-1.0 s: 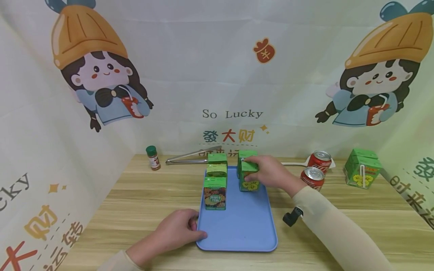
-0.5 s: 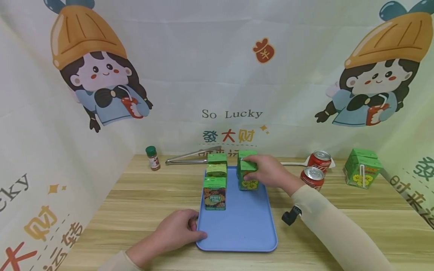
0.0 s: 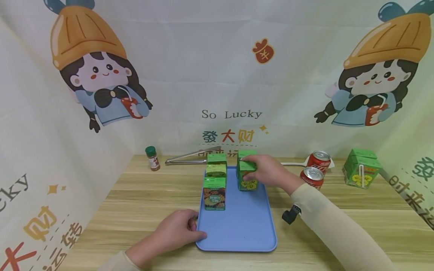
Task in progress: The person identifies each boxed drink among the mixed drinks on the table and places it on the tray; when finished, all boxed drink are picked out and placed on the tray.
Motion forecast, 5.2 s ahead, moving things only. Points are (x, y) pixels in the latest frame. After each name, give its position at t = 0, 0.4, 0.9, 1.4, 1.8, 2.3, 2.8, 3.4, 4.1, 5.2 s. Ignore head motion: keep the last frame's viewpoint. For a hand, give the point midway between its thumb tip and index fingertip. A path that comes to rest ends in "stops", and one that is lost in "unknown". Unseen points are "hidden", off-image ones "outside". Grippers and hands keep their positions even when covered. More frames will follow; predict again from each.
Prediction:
right hand: (235, 166) (235, 167) (235, 166) (236, 162) (236, 160) (236, 157) (236, 156) (233, 158) (230, 159) (233, 155)

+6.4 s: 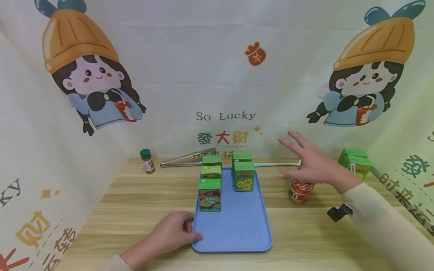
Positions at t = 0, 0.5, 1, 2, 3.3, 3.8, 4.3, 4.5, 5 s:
right hand: (269, 155) (288, 154) (305, 154) (324, 160) (330, 163) (331, 164) (333, 164) stops

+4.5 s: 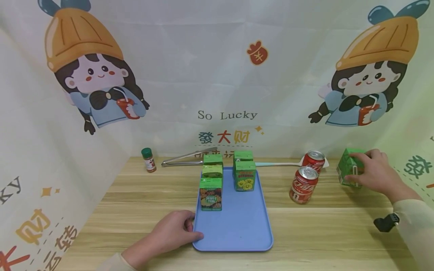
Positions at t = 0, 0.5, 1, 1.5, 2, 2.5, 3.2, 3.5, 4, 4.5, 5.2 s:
green juice box with straw: (353, 172) (354, 172) (354, 173) (354, 173) (355, 173) (356, 174) (358, 175) (358, 175) (353, 170) (344, 164) (314, 153)
right hand: (335, 165) (336, 164) (336, 165) (336, 165) (337, 165) (337, 166) (341, 165) (340, 165) (334, 161) (324, 155) (297, 147)

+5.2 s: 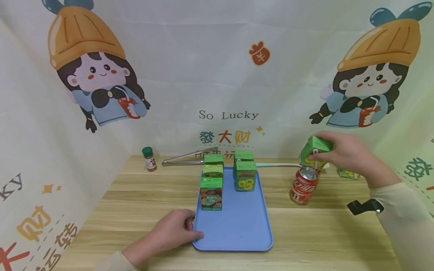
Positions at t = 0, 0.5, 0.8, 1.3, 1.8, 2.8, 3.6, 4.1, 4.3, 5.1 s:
green juice box with straw: (316, 153) (288, 156) (277, 163) (270, 172) (262, 179) (246, 187) stops
right hand: (298, 148) (272, 153) (261, 159) (255, 168) (246, 173) (233, 180) stops

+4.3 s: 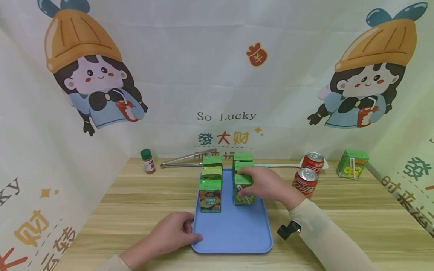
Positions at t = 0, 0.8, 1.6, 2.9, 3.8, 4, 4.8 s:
right hand: (231, 180) (231, 179) (231, 177) (234, 165) (233, 165) (233, 166) (235, 169)

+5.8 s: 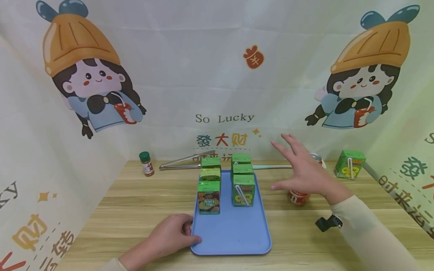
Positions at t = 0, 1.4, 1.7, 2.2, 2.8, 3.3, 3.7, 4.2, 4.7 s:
right hand: (262, 162) (316, 153) (322, 155) (325, 156) (326, 157) (326, 157) (327, 157) (328, 156) (330, 156)

